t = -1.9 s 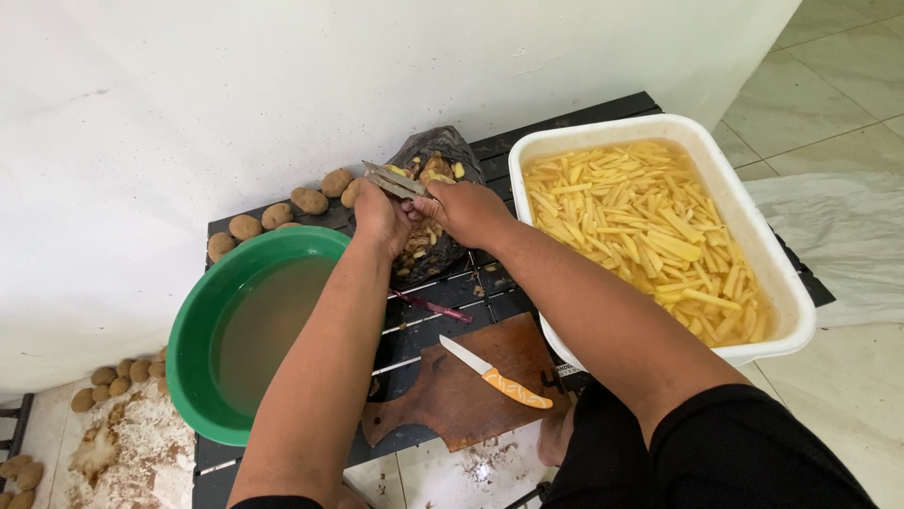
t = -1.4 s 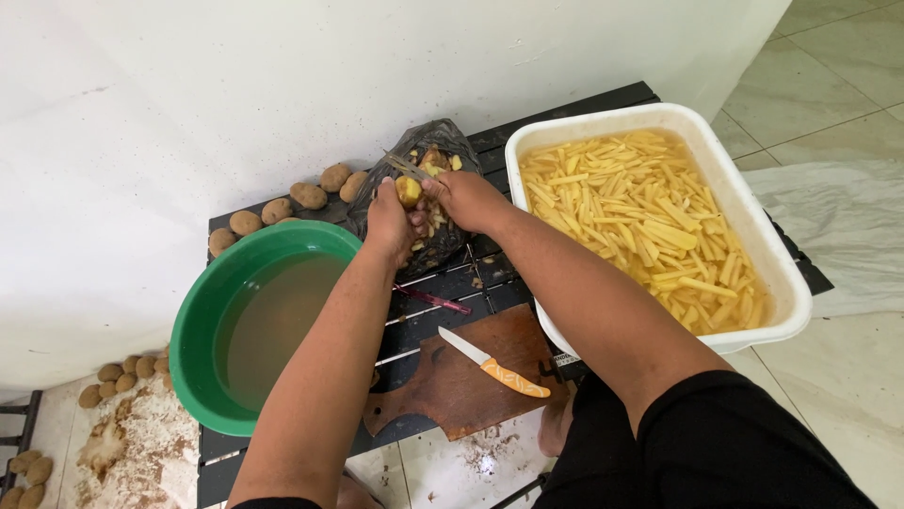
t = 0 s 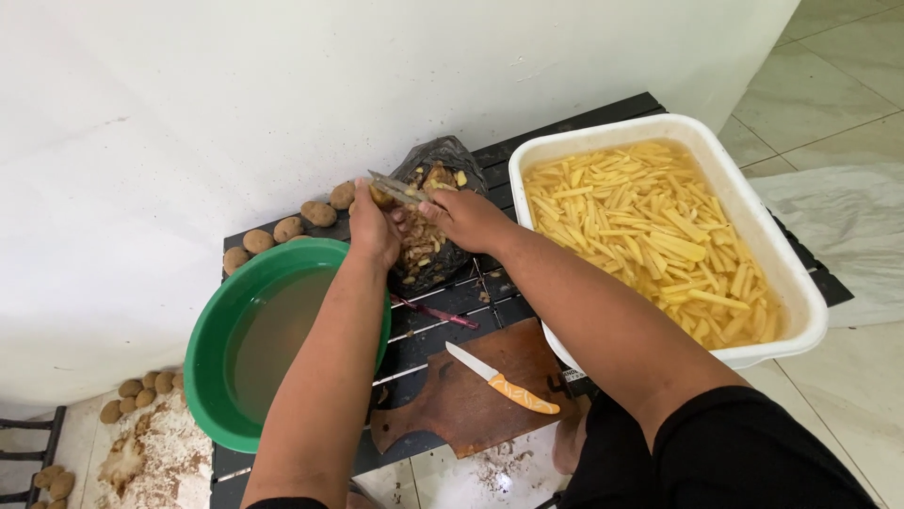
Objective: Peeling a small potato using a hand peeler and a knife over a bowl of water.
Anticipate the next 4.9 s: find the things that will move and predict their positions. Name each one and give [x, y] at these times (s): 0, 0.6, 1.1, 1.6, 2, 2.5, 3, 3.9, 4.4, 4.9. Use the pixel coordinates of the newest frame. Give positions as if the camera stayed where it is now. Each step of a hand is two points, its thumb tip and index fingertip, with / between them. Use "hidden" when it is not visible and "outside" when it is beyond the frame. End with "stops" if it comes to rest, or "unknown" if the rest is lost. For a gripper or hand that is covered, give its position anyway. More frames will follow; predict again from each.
small partly peeled potato: [381, 195] [386, 183] [392, 191] [389, 184] [393, 194] [387, 184] [387, 186] [385, 185] [387, 183] [400, 190]
metal hand peeler: [398, 188] [395, 199] [403, 182] [397, 196] [399, 185] [397, 199] [396, 201] [396, 201] [398, 197] [410, 174]
left hand: [365, 185]/[395, 191] [364, 179]/[402, 180] [374, 179]/[406, 182] [367, 179]/[408, 179] [373, 183]/[409, 178] [365, 182]/[404, 182] [363, 183]/[403, 183] [365, 182]/[401, 183] [368, 179]/[405, 182] [383, 182]/[414, 189]
right hand: [420, 200]/[430, 215] [416, 206]/[435, 225] [422, 195]/[442, 213] [416, 203]/[437, 225] [419, 198]/[441, 218] [417, 208]/[431, 220] [414, 207]/[439, 227] [414, 206]/[438, 228] [414, 204]/[438, 220] [429, 186]/[448, 211]

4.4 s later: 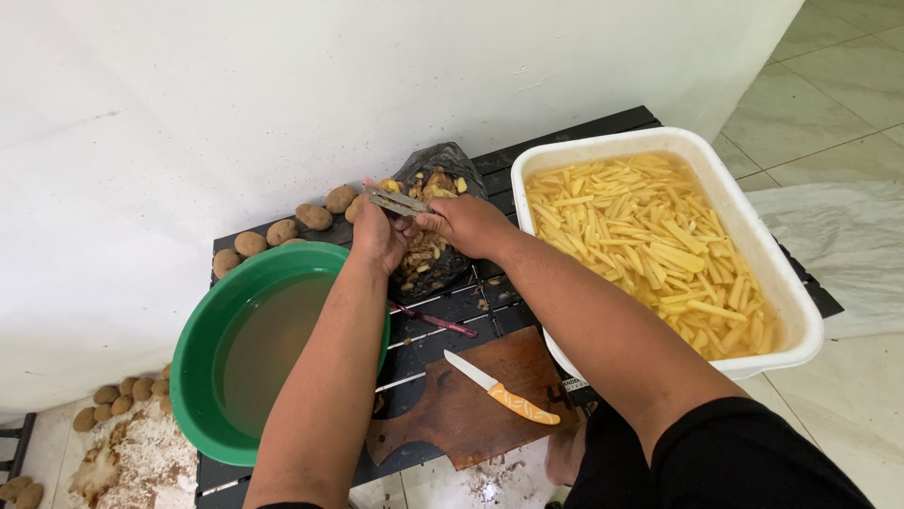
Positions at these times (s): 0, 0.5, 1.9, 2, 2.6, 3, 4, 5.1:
small partly peeled potato: [388, 188] [402, 195] [413, 197] [412, 198] [385, 201] [405, 194] [395, 189] [387, 199]
metal hand peeler: [400, 202] [412, 179] [422, 179] [420, 179] [402, 192] [415, 178] [400, 195] [406, 192]
left hand: [369, 183]/[406, 187] [385, 186]/[415, 195] [395, 190]/[420, 201] [395, 191]/[423, 199] [369, 193]/[391, 196] [384, 185]/[419, 198] [376, 200]/[403, 200] [368, 183]/[391, 201]
right hand: [417, 209]/[440, 227] [432, 192]/[450, 217] [435, 186]/[440, 224] [436, 185]/[441, 223] [425, 203]/[429, 206] [433, 189]/[447, 220] [422, 208]/[429, 199] [427, 201]/[450, 224]

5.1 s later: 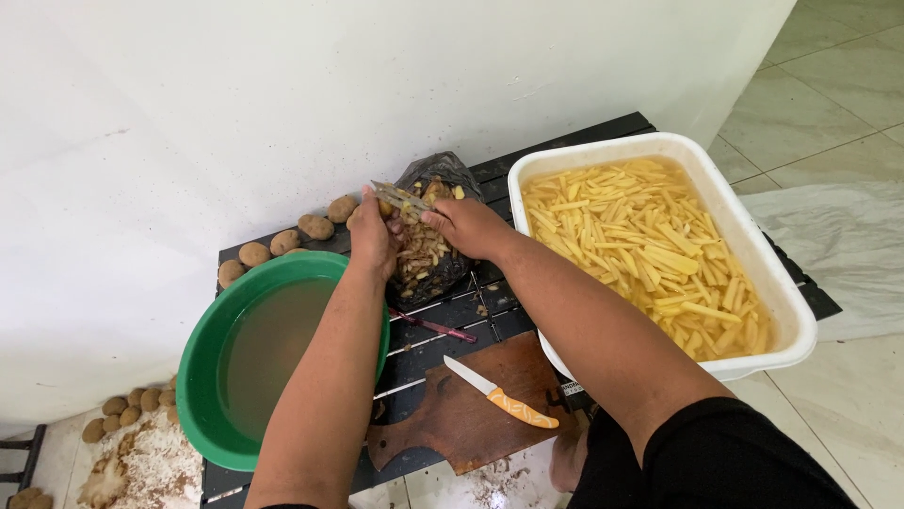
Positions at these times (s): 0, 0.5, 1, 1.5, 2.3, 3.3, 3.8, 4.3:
small partly peeled potato: [384, 206] [396, 207] [413, 211] [382, 201] [380, 204] [400, 211] [381, 210] [389, 210]
left hand: [366, 192]/[388, 209] [378, 197]/[399, 207] [397, 202]/[415, 213] [365, 197]/[380, 203] [365, 198]/[388, 193] [385, 199]/[407, 211] [359, 194]/[387, 203] [371, 193]/[388, 196]
right hand: [423, 207]/[446, 230] [423, 210]/[432, 200] [429, 195]/[444, 223] [432, 209]/[447, 206] [426, 201]/[434, 207] [422, 206]/[435, 228] [420, 214]/[439, 231] [416, 214]/[430, 203]

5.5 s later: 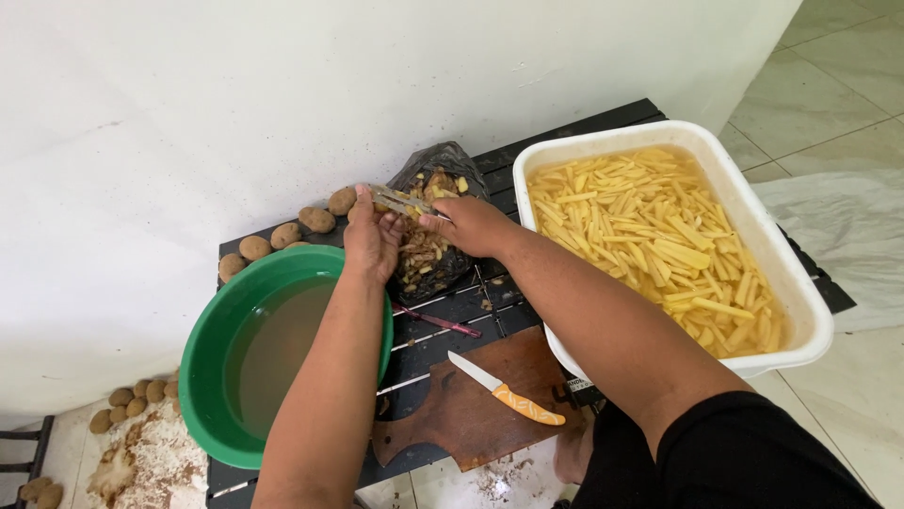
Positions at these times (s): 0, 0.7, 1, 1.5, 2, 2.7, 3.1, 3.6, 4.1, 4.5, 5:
small partly peeled potato: [381, 205] [386, 204] [409, 204] [384, 206] [394, 205] [400, 201] [399, 205] [391, 205] [379, 211] [394, 206] [404, 211]
metal hand peeler: [400, 201] [401, 197] [414, 182] [404, 198] [405, 194] [412, 185] [408, 191] [408, 187] [399, 206] [405, 181] [420, 183]
left hand: [360, 189]/[380, 201] [373, 188]/[383, 204] [391, 188]/[404, 197] [360, 188]/[381, 199] [372, 188]/[390, 190] [382, 190]/[394, 193] [379, 192]/[398, 196] [374, 190]/[383, 193] [363, 197]/[391, 189] [378, 197]/[392, 191] [385, 202]/[400, 198]
right hand: [417, 214]/[438, 227] [416, 213]/[427, 201] [431, 197]/[440, 198] [421, 216]/[433, 198] [421, 215]/[451, 225] [429, 193]/[452, 221] [425, 201]/[452, 226] [423, 198]/[438, 223] [422, 219]/[429, 200] [424, 197]/[450, 218] [437, 201]/[452, 200]

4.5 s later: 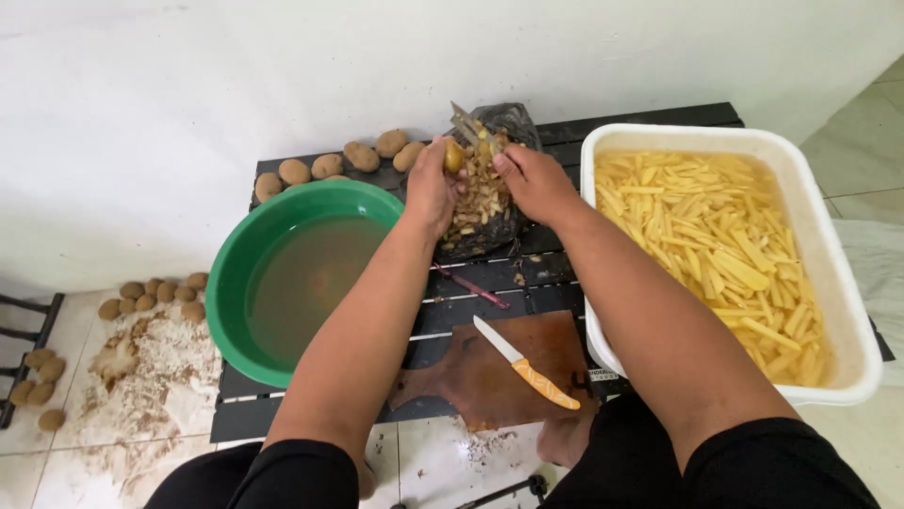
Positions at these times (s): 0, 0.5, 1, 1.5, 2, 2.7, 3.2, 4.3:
small partly peeled potato: [452, 156] [461, 162] [459, 162] [456, 162] [453, 161] [447, 140] [454, 161] [470, 166]
metal hand peeler: [473, 130] [484, 137] [482, 136] [488, 133] [486, 117] [454, 153] [460, 144] [493, 134]
left hand: [439, 142]/[451, 140] [446, 149]/[460, 148] [480, 164]/[477, 126] [493, 172]/[497, 139] [437, 147]/[469, 144] [422, 136]/[462, 136] [436, 141]/[464, 154] [484, 157]/[477, 157]
right hand: [490, 152]/[510, 180] [498, 160]/[512, 162] [499, 165]/[505, 154] [506, 166]/[512, 157] [500, 150]/[506, 151] [473, 173]/[493, 177] [477, 167]/[496, 183] [501, 155]/[516, 162]

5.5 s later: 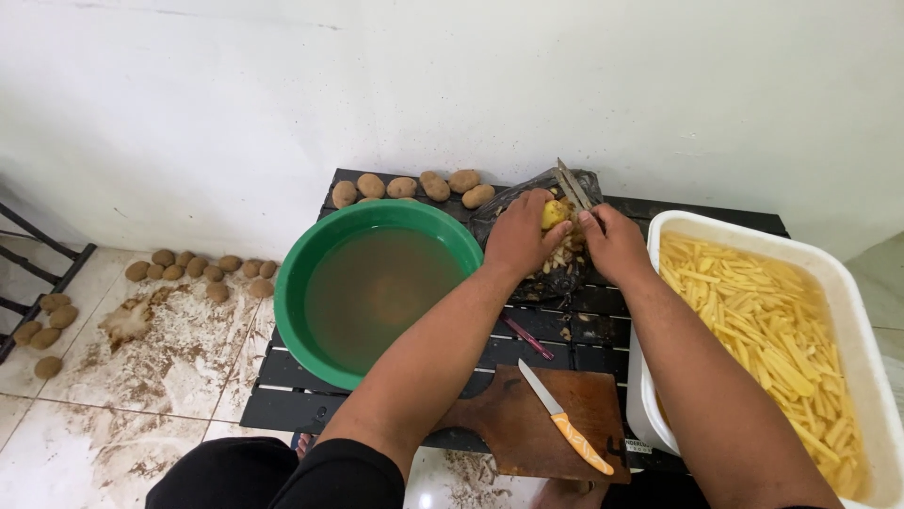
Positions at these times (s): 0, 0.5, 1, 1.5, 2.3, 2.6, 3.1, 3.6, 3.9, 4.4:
small partly peeled potato: [555, 213] [555, 211] [554, 210] [522, 197] [524, 205] [550, 215] [525, 203] [542, 250] [542, 250] [538, 240]
metal hand peeler: [573, 188] [573, 186] [573, 186] [547, 192] [542, 201] [556, 195] [550, 196] [551, 199] [572, 194] [570, 205]
left hand: [564, 221]/[547, 200] [563, 218]/[546, 198] [562, 216]/[548, 195] [504, 186]/[527, 204] [509, 196]/[498, 181] [531, 204]/[534, 200] [508, 195]/[516, 198] [531, 194]/[545, 210] [537, 203]/[539, 193] [542, 252]/[523, 231]
right hand: [588, 210]/[584, 223] [584, 209]/[584, 224] [584, 209]/[583, 222] [565, 222]/[567, 228] [564, 223]/[562, 210] [571, 216]/[568, 219] [575, 215]/[567, 230] [561, 218]/[561, 235] [582, 216]/[580, 224] [581, 224]/[588, 225]

